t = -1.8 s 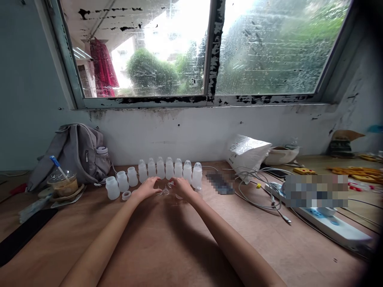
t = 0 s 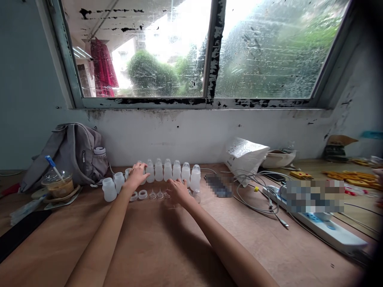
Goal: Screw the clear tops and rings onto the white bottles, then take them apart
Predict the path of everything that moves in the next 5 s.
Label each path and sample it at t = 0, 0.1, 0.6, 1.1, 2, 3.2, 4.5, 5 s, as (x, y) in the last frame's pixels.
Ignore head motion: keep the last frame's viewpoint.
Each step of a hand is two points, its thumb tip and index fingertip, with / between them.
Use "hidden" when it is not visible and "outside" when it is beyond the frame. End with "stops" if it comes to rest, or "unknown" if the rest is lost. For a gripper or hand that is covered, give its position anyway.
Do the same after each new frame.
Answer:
white bottle body: (142, 177) (141, 175) (141, 175) (159, 179) (156, 195) (154, 195) (140, 193) (159, 189)
clear dome cap: hidden hidden hidden (166, 165) (175, 180) (175, 178) (181, 205) (182, 204)
white screw ring: hidden hidden hidden (164, 168) (171, 184) (170, 182) (154, 182) (170, 178)
left hand: (152, 177)/(151, 173) (145, 170)/(142, 161) (142, 171)/(139, 164) (166, 169)/(164, 158) (172, 195)/(171, 192) (169, 195)/(165, 191) (158, 194)/(150, 187) (175, 186)/(172, 181)
right hand: (169, 191)/(168, 185) (168, 190)/(168, 183) (168, 186)/(167, 179) (171, 166)/(168, 166) (174, 171)/(177, 181) (175, 168)/(175, 179) (177, 202)/(178, 196) (167, 168)/(172, 174)

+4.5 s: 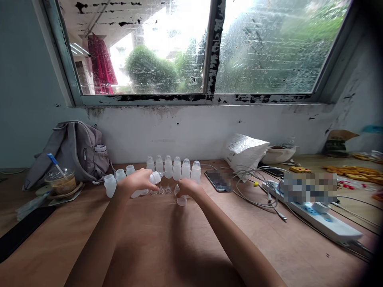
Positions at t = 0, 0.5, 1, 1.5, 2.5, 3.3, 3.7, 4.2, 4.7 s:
white bottle body: (141, 188) (160, 184) (160, 192) (163, 188) (145, 170) (141, 172) stops
white screw ring: (155, 178) (170, 173) (170, 173) (176, 170) (176, 168) (169, 209) (168, 210) (159, 207) (143, 209)
clear silicone teat: (161, 175) (167, 172) (173, 169) (180, 166) (179, 164) (167, 204) (167, 205) (160, 203) (149, 206)
left hand: (159, 189)/(151, 183) (175, 181)/(173, 177) (174, 180)/(176, 182) (177, 177)/(179, 174) (153, 166)/(148, 162) (144, 167)/(141, 163) (144, 167)/(141, 165) (147, 194)/(151, 188) (148, 211)/(148, 204)
right hand: (177, 197)/(178, 191) (168, 164)/(172, 170) (166, 167)/(170, 168) (177, 160)/(176, 164) (181, 161)/(178, 159) (171, 204)/(163, 205) (170, 210)/(163, 206) (158, 208)/(157, 203) (155, 207)/(151, 206)

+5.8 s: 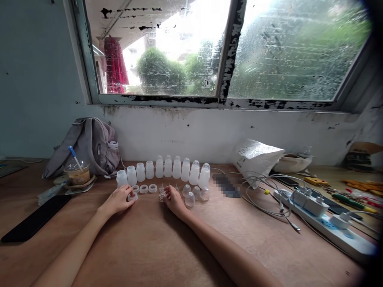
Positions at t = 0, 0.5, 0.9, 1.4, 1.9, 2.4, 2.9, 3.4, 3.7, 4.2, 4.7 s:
white bottle body: (159, 168) (159, 168) (159, 169) (157, 196) (164, 211) (178, 218) (179, 232) (168, 218) (164, 211) (166, 210) (169, 207)
clear dome cap: (159, 159) (159, 159) (159, 158) (158, 184) (184, 208) (193, 210) (199, 205) (203, 192) (203, 203) (202, 199) (202, 199)
white screw ring: (159, 163) (159, 163) (159, 162) (158, 188) (178, 209) (187, 213) (191, 213) (176, 198) (170, 192) (167, 190) (178, 201)
clear silicone teat: hidden hidden hidden hidden hidden hidden hidden (179, 191) (172, 185) (168, 183) (184, 199)
left hand: (135, 199)/(132, 198) (155, 172)/(156, 166) (163, 161)/(160, 157) (158, 188)/(160, 179) (181, 217)/(182, 200) (185, 225)/(185, 209) (191, 221)/(191, 219) (170, 196)/(182, 206) (165, 192)/(176, 197) (170, 196)/(174, 199) (173, 212)/(174, 196)
right hand: (166, 197)/(164, 192) (190, 195)/(185, 194) (203, 187)/(201, 185) (190, 194)/(187, 194) (179, 212)/(179, 208) (189, 207)/(189, 211) (196, 202)/(203, 211) (204, 184)/(206, 192) (203, 201)/(200, 194) (200, 192)/(199, 188) (179, 202)/(185, 207)

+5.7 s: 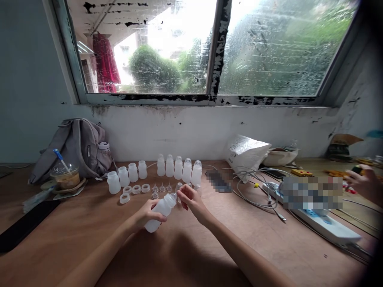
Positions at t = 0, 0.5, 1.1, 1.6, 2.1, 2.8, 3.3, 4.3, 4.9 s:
white bottle body: (157, 216) (159, 218) (163, 206) (163, 205) (155, 178) (151, 168) stops
white screw ring: (170, 200) (172, 203) (179, 194) (178, 196) (178, 200) (171, 219) (171, 219) (159, 220) (151, 217)
clear silicone teat: (175, 195) (177, 198) (182, 191) (182, 192) (181, 196) (173, 215) (172, 216) (164, 219) (166, 199)
left hand: (167, 219)/(168, 213) (169, 221)/(170, 215) (167, 211)/(163, 196) (165, 211)/(166, 194) (155, 179)/(153, 170) (153, 166)/(152, 162) (154, 167)/(154, 159) (163, 224)/(160, 218) (154, 222)/(152, 218)
right hand: (179, 191)/(181, 196) (178, 192)/(179, 196) (184, 187)/(183, 187) (184, 189)/(182, 190) (183, 192)/(180, 192) (171, 217)/(167, 213) (169, 220)/(167, 213) (171, 220)/(167, 216) (169, 204)/(163, 197)

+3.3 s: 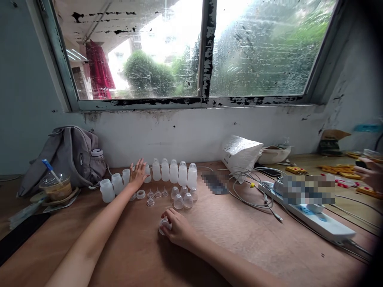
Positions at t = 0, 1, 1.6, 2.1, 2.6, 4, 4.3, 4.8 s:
white bottle with ring and teat: (156, 170) (156, 170) (156, 170) (156, 170) (156, 170) (155, 171) (151, 177) (161, 212)
clear dome cap: (156, 161) (156, 161) (156, 161) (156, 161) (156, 161) (154, 162) (144, 173) (165, 209)
white screw ring: (165, 227) (153, 229) (145, 225) (130, 208) (128, 204) hidden hidden (128, 205)
clear silicone teat: (167, 223) (159, 226) (161, 205) (158, 199) stops
left hand: (148, 172)/(149, 164) (158, 233)/(154, 226) (148, 231)/(146, 227) (135, 214)/(133, 206) (133, 209)/(131, 203) (158, 168)/(157, 163) (149, 176)/(143, 167) (166, 221)/(161, 197)
right hand: (164, 227)/(162, 220) (166, 227)/(162, 224) (165, 210)/(158, 203) (161, 202)/(158, 196) (162, 202)/(159, 196) (178, 197)/(173, 195) (180, 196)/(175, 194) (171, 212)/(169, 199)

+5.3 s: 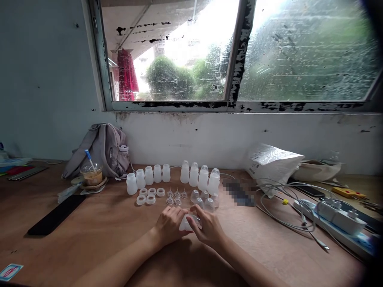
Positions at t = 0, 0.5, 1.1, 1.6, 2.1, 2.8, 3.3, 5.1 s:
white bottle with ring and teat: (185, 223) (186, 222) (191, 225) (186, 224) (187, 222) (188, 221) (178, 211) hidden
clear dome cap: (194, 221) (196, 219) (200, 220) (195, 219) (197, 219) (198, 216) (219, 195) (220, 208)
left hand: (194, 231)/(190, 215) (186, 228)/(186, 218) (190, 229)/(189, 223) (185, 227)/(186, 218) (188, 225)/(189, 218) (187, 225)/(189, 217) (179, 212)/(179, 204) unknown
right hand: (190, 218)/(190, 216) (194, 213)/(195, 221) (200, 213)/(201, 222) (191, 213)/(195, 222) (197, 212)/(197, 221) (198, 209)/(197, 220) (216, 188)/(218, 192) (216, 201)/(218, 195)

